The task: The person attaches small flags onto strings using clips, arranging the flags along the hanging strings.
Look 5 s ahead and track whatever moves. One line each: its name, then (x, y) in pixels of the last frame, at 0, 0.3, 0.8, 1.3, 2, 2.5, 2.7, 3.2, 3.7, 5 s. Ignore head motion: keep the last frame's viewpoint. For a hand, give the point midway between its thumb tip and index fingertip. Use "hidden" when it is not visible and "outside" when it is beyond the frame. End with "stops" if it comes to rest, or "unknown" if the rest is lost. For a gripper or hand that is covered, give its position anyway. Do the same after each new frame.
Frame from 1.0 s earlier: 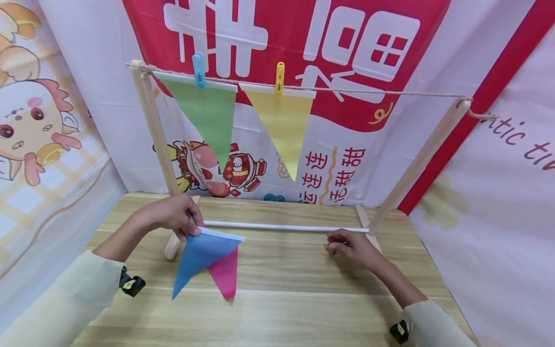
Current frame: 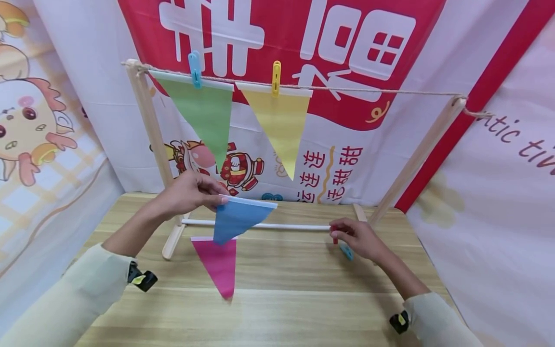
blue triangular flag: (238, 215) (245, 209) (256, 205) (268, 199) (286, 185) (296, 178) (298, 174) (303, 163) (308, 157) (326, 138)
red clip: (335, 237) (336, 231) (335, 219) (336, 209) (336, 190) (339, 178) (340, 171) (348, 155) (357, 145) (373, 121)
left hand: (224, 199) (229, 193) (239, 188) (251, 182) (264, 165) (274, 157) (275, 155) (278, 143) (284, 136) (298, 118)
right hand: (327, 229) (327, 224) (327, 213) (328, 204) (329, 186) (331, 173) (332, 166) (339, 148) (349, 136) (367, 105)

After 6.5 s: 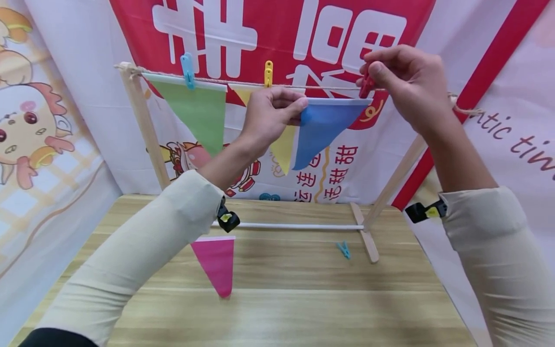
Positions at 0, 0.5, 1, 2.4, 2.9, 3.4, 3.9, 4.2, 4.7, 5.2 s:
red clip: (367, 84) (353, 75) (346, 76) (337, 87) stops
left hand: (303, 98) (305, 92) (306, 91) (304, 90) (301, 98) (304, 103) (299, 106) (290, 109) (284, 115) (284, 119)
right hand: (363, 63) (348, 53) (342, 49) (329, 67) (330, 67) (328, 67) (338, 62) (349, 59) (347, 76) (344, 92)

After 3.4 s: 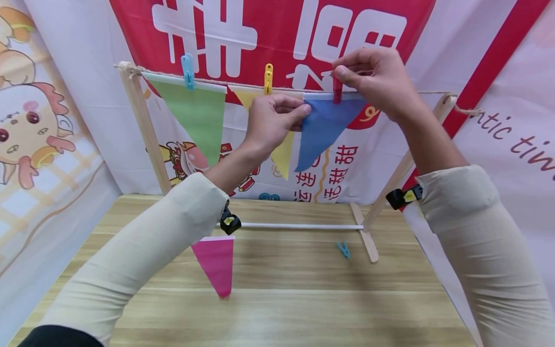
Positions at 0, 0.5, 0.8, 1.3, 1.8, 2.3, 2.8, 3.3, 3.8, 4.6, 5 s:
left hand: (304, 103) (300, 106) (291, 110) (284, 115) (284, 119) (280, 127) (274, 137) (269, 148) (264, 153) (253, 162) (246, 169)
right hand: (329, 67) (339, 62) (350, 60) (348, 76) (344, 92) (340, 109) (338, 127) (336, 139) (333, 148) (332, 162) (332, 172)

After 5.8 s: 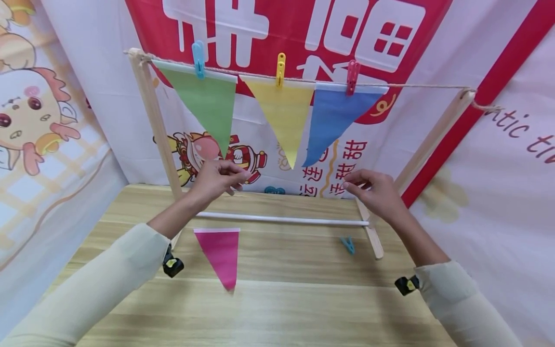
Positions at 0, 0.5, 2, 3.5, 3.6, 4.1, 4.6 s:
left hand: (245, 174) (240, 181) (238, 191) (218, 224) (217, 225) stops
right hand: (339, 183) (337, 191) (335, 198) (339, 230) (340, 231) (342, 234) (344, 236)

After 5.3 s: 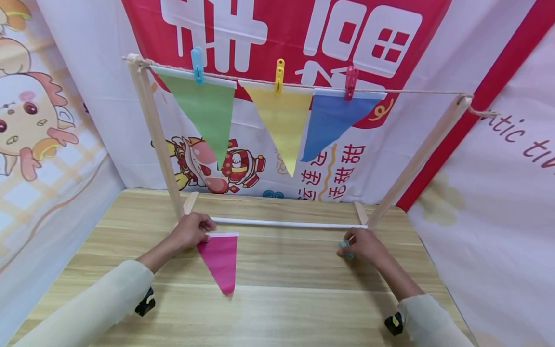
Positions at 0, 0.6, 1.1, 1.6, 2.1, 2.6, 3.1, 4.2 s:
pink triangular flag: (220, 257) (221, 256) (232, 259) (244, 247) (254, 235) (269, 229) (278, 225) (307, 203)
teal clip: (347, 251) (349, 252) (350, 254) (348, 248) (348, 236) (349, 220) (352, 205) (360, 170)
left hand: (209, 233) (209, 234) (218, 237) (225, 224) (232, 209) (243, 205) (252, 201) (276, 180)
right hand: (336, 246) (334, 243) (334, 245) (337, 242) (336, 227) (336, 211) (338, 197) (350, 161)

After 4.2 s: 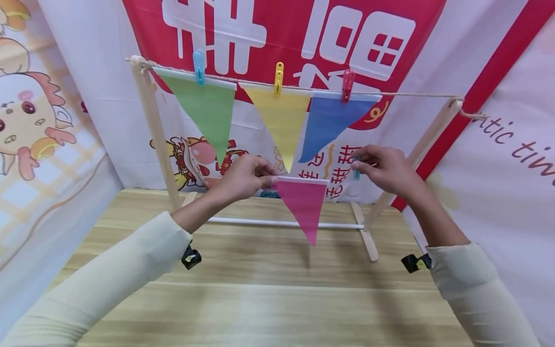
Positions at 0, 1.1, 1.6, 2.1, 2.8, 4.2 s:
pink triangular flag: (305, 202) (324, 181) (333, 172) (341, 166) (362, 160) (381, 146)
teal clip: (356, 170) (371, 147) (381, 136) (386, 130) (397, 107) (405, 91)
left hand: (274, 179) (294, 156) (302, 145) (311, 137) (332, 130) (353, 114)
right hand: (347, 162) (362, 138) (374, 127) (378, 118) (393, 92) (402, 73)

